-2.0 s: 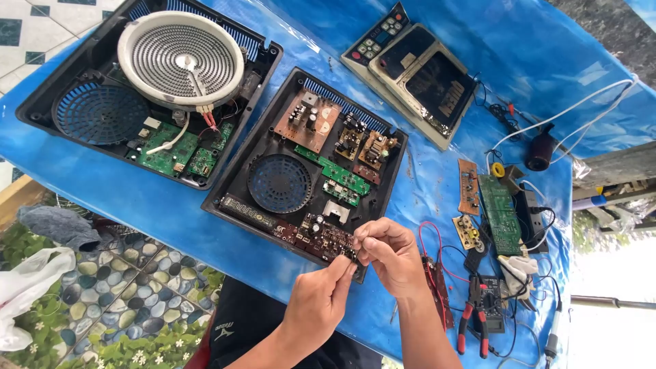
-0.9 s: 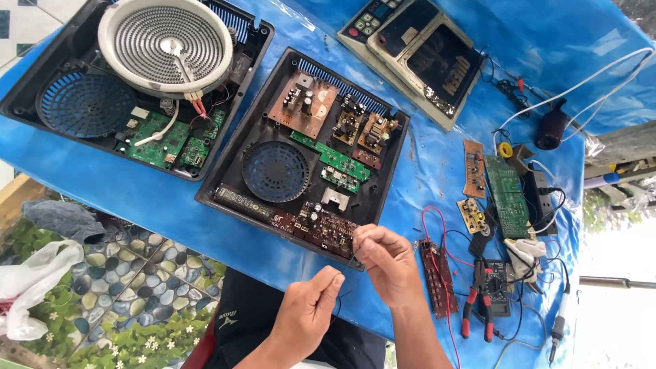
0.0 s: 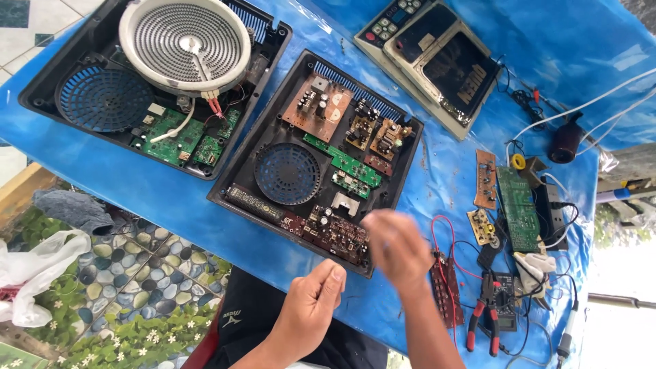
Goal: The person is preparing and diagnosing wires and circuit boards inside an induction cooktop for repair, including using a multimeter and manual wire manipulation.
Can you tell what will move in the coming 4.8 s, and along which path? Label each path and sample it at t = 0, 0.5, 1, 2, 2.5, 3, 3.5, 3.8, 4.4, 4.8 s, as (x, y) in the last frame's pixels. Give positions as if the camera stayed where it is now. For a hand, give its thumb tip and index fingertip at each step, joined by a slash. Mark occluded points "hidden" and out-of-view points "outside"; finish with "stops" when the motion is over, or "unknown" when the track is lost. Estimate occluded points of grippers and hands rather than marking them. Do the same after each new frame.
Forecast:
thin black wire: (343, 262) (343, 207) (351, 186) (348, 185) (349, 186) (385, 195) (373, 253) (404, 283) (361, 303) (365, 291)
left hand: (339, 272)/(336, 297) (336, 270)/(337, 285) (341, 267)/(351, 273) (345, 263)/(354, 271) (344, 266)/(352, 276) (351, 329)/(344, 328) (332, 309)/(337, 309) (329, 289)/(331, 303) (341, 290)/(356, 283) (330, 281)/(339, 265)
right hand: (369, 224)/(366, 222) (352, 128)/(350, 125) (346, 110)/(347, 111) (338, 114)/(337, 112) (342, 116)/(340, 113) (382, 124)/(382, 126) (355, 303)/(344, 287) (391, 308)/(392, 302) (369, 312)/(369, 315) (370, 300)/(369, 303)

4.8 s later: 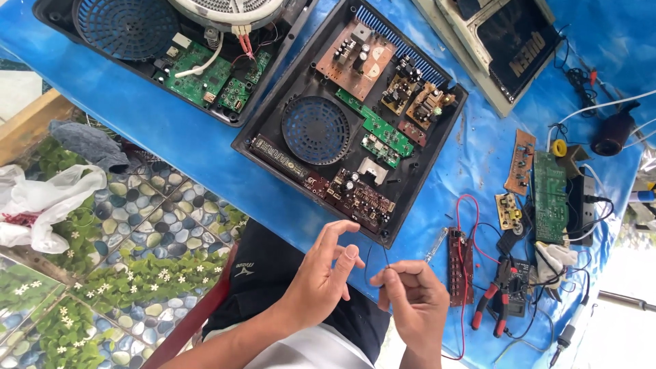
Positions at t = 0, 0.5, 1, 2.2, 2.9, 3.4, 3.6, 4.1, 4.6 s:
thin black wire: (385, 261) (349, 273) (342, 281) (402, 243) (371, 275) (379, 276) (393, 280) (403, 223) (390, 154)
left hand: (356, 248)/(362, 232) (349, 256)/(341, 209) (366, 304)/(387, 278) (362, 296)/(370, 285) (360, 242)/(370, 236) (363, 248)/(370, 243) (367, 251)/(371, 262) (399, 253)/(387, 201) (399, 194)/(409, 224)
right hand: (390, 271)/(388, 274) (348, 285)/(345, 278) (356, 298)/(345, 287) (422, 211)/(430, 201) (377, 249)/(383, 247) (373, 251)/(379, 248) (380, 252)/(385, 247) (403, 163)/(408, 151) (388, 77)/(387, 75)

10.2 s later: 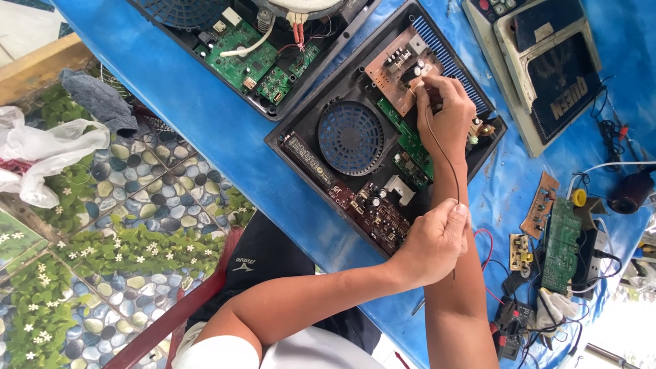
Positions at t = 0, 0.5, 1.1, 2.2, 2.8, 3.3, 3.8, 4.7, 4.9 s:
thin black wire: (453, 174) (447, 177) (421, 177) (405, 225) (420, 306) (430, 308) (421, 299) (404, 345) (406, 349)
left hand: (458, 206)/(467, 230) (447, 200)/(455, 224) (389, 182)/(393, 204) (309, 206)/(316, 234) (402, 295)/(396, 304) (390, 270)/(401, 251) (415, 285)/(420, 276) (406, 295)/(391, 306) (407, 299)/(391, 313)
right hand: (423, 85)/(424, 81) (424, 93)/(428, 90) (462, 177)/(460, 173) (495, 261)/(491, 248) (412, 313)/(419, 304) (422, 310)/(426, 299) (410, 302)/(417, 294) (413, 298)/(412, 282) (411, 303)/(414, 287)

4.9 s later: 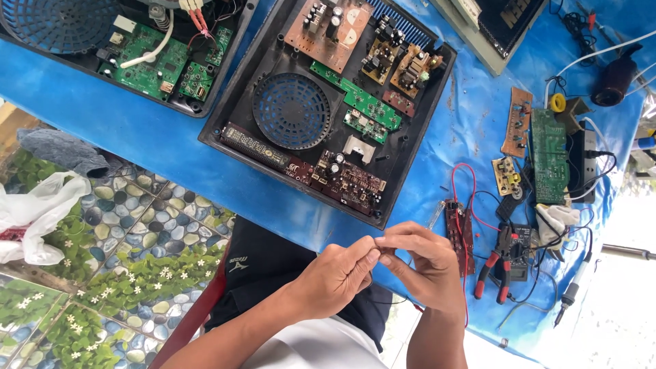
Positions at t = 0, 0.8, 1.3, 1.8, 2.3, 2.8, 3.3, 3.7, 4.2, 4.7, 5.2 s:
thin black wire: (383, 301) (369, 270) (376, 250) (380, 251) (376, 254) (378, 255) (375, 251) (375, 250) (375, 252) (373, 246) (372, 244)
left hand: (376, 255)/(365, 272) (371, 249)/(362, 269) (372, 250)/(375, 263) (374, 254)/(367, 271) (371, 255)/(363, 274) (373, 255)/(368, 274) (371, 251)/(365, 270) (371, 253)/(363, 272) (371, 254)/(363, 273) (368, 246)/(366, 265) (367, 245)/(364, 263)
right hand: (381, 257)/(378, 241) (378, 249)/(378, 248) (393, 236)/(394, 240) (391, 248)/(388, 241) (393, 246)/(375, 241) (385, 251)/(379, 248) (386, 251)/(375, 240) (382, 250)/(378, 245) (381, 255)/(382, 246) (376, 251)/(374, 238) (379, 249)/(374, 237)

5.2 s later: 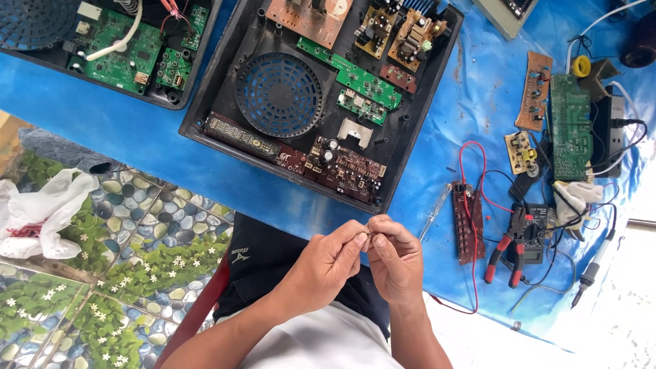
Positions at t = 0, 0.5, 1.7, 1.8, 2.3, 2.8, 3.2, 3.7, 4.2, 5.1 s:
thin black wire: (369, 236) (371, 237) (368, 234) (369, 234) (371, 236) (374, 224) (408, 165) outside outside outside
left hand: (362, 238)/(360, 257) (366, 240)/(361, 260) (366, 236)/(365, 255) (366, 237)/(367, 255) (364, 240)/(363, 259) (356, 246)/(357, 258) (327, 234)/(330, 241) (208, 186)/(216, 187) (118, 144)/(69, 131) (145, 137)/(99, 119)
right hand: (378, 240)/(372, 227) (378, 237)/(377, 231) (375, 237)/(370, 229) (377, 235)/(372, 230) (387, 225)/(378, 218) (418, 159)/(410, 154) (377, 24)/(367, 22) outside outside outside

